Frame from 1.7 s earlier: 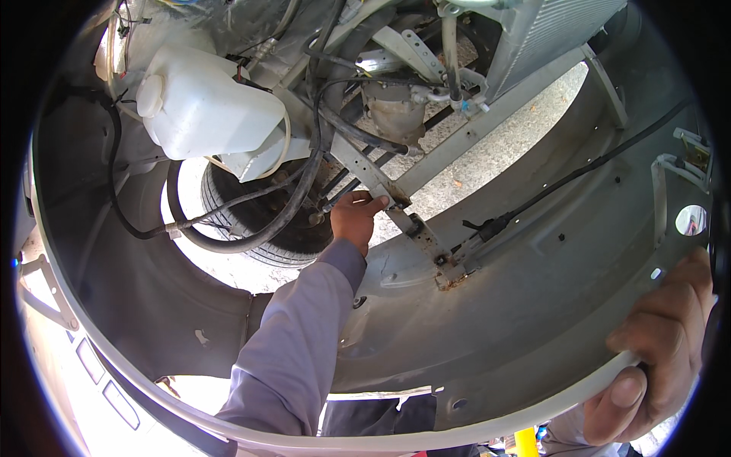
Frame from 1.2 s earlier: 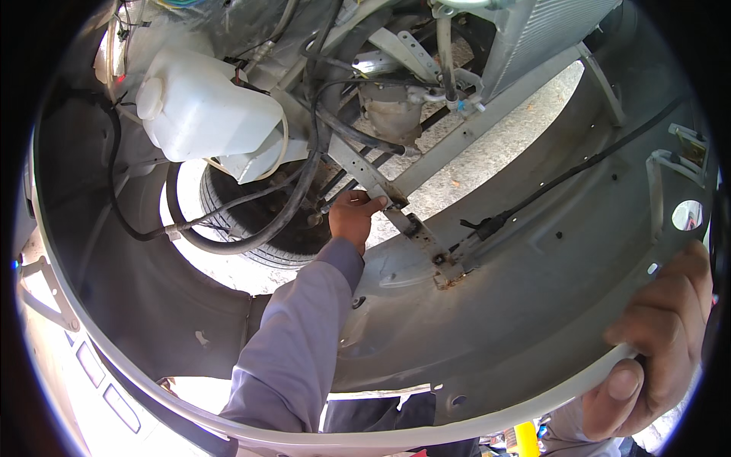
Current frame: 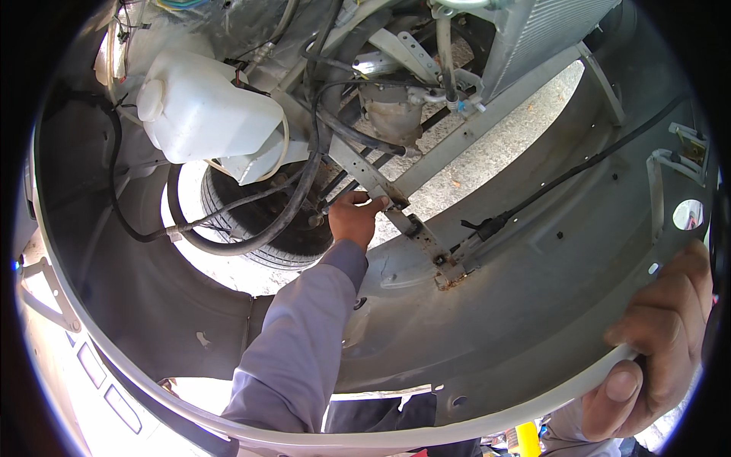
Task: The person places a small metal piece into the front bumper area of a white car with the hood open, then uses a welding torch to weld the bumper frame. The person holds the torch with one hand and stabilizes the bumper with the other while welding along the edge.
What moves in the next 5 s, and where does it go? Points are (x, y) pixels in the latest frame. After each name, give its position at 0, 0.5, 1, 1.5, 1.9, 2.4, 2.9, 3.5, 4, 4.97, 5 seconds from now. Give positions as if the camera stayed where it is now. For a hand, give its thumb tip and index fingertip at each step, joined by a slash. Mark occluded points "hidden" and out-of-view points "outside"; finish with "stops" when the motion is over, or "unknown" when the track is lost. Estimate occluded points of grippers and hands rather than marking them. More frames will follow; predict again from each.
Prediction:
small grey metal bracket piece: (396, 217) (396, 217) (396, 217) (397, 218) (398, 218) (416, 222) (411, 217) (406, 211) (406, 210) (412, 224) (412, 224)
left hand: (386, 201)/(367, 200) (383, 202)/(367, 201) (384, 201)/(370, 202) (386, 200)/(371, 201) (383, 207)/(375, 192) (406, 216)/(418, 212) (410, 219)/(409, 219) (403, 233)/(413, 214) (401, 228)/(419, 211) (396, 222)/(414, 212) (396, 223)/(414, 212)
right hand: (617, 370)/(625, 339) (616, 373)/(626, 338) (615, 380)/(624, 337) (613, 376)/(623, 336) (613, 380)/(623, 337) (597, 396)/(618, 335) (603, 388)/(621, 337) (613, 379)/(624, 332) (609, 379)/(622, 333) (611, 385)/(622, 332) (610, 386)/(623, 331)

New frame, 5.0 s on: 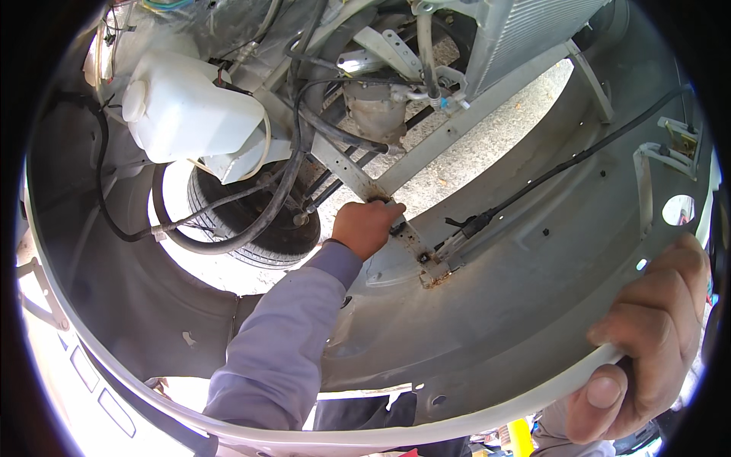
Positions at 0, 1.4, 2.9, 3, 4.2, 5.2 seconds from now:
small grey metal bracket piece: (396, 222) (390, 206) stops
left hand: (380, 221)/(398, 210) (388, 227)/(399, 208) stops

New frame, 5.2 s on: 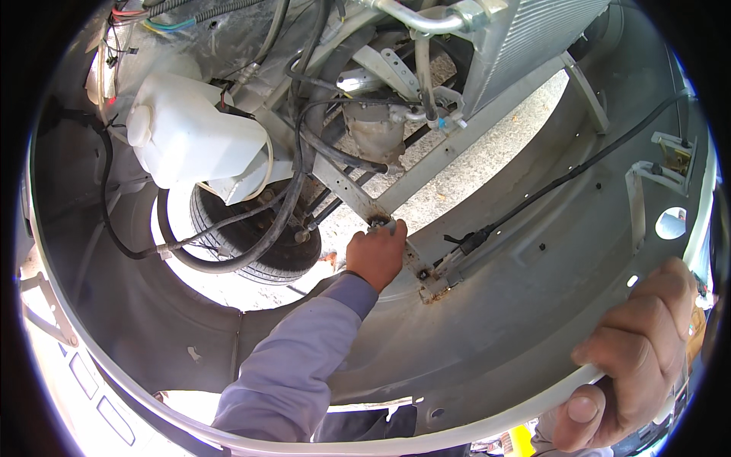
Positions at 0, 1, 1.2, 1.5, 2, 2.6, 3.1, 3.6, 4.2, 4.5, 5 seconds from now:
left hand: (393, 242)/(396, 228) (380, 206)/(378, 204) (344, 199)/(340, 218) (379, 231)/(352, 247) (399, 233)/(371, 252) (397, 233)/(370, 248) (398, 236)/(373, 249) (399, 234)/(373, 252) (372, 219)/(352, 246) (376, 231)/(349, 249) (381, 284)/(360, 276)
right hand: (563, 401)/(595, 352) (565, 403)/(595, 347) (571, 396)/(596, 348) (573, 394)/(597, 348) (579, 393)/(597, 348) (580, 388)/(598, 345) (583, 387)/(600, 343) (583, 389)/(601, 344) (581, 385)/(602, 341) (573, 387)/(605, 338) (571, 383)/(605, 335)

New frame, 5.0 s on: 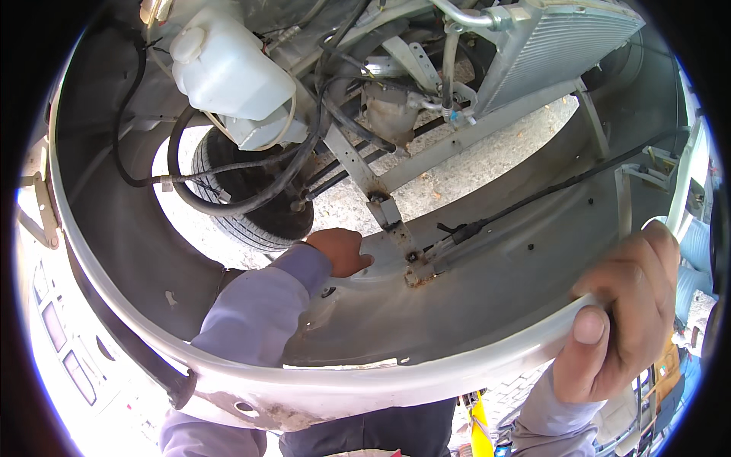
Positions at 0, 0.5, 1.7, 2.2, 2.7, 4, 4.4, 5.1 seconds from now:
red-handled welding torch with black cable: hidden hidden (253, 272) (253, 272) (246, 265) outside outside hidden
left hand: (370, 260)/(350, 251) (304, 323)/(303, 297) (276, 408)/(278, 385) (269, 394)/(262, 380) (225, 363)/(219, 351) (276, 404)/(284, 414) (334, 451)/(340, 444) outside
right hand: (578, 307)/(598, 292) (584, 265)/(590, 261) (328, 395)/(335, 396) (336, 378)/(345, 375) (323, 287)/(330, 281) (331, 439)/(354, 417) outside outside

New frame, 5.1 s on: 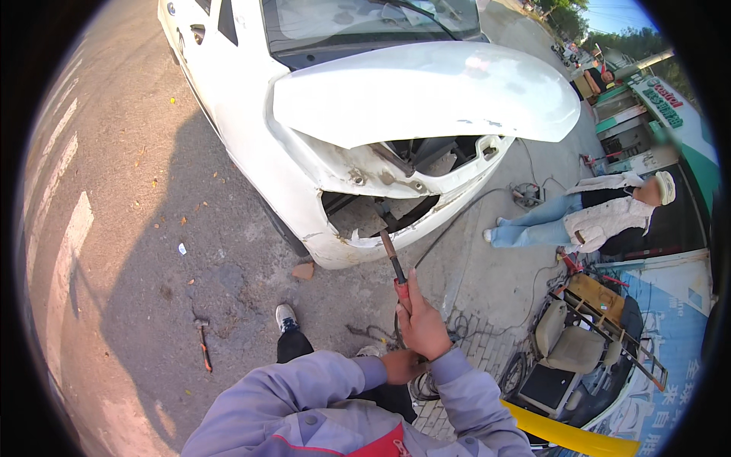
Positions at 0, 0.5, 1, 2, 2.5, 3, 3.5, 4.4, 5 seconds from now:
red-handled welding torch with black cable: (404, 297) (524, 264) (512, 174) (424, 148) (413, 142) (415, 163) (410, 175) (400, 183) (398, 176)
left hand: (428, 369)/(427, 361) (481, 333)/(473, 324) (464, 286)/(453, 288) (497, 237)/(487, 241) (496, 213)/(488, 210) (495, 212)/(487, 208) stops
right hand: (401, 309)/(415, 271) (482, 266)/(484, 231) (499, 164)/(487, 142) (415, 156)/(400, 153) (406, 158)/(389, 159) (416, 165)/(396, 168) (413, 176)/(394, 177) (408, 181)/(389, 185) (405, 177)/(384, 181)

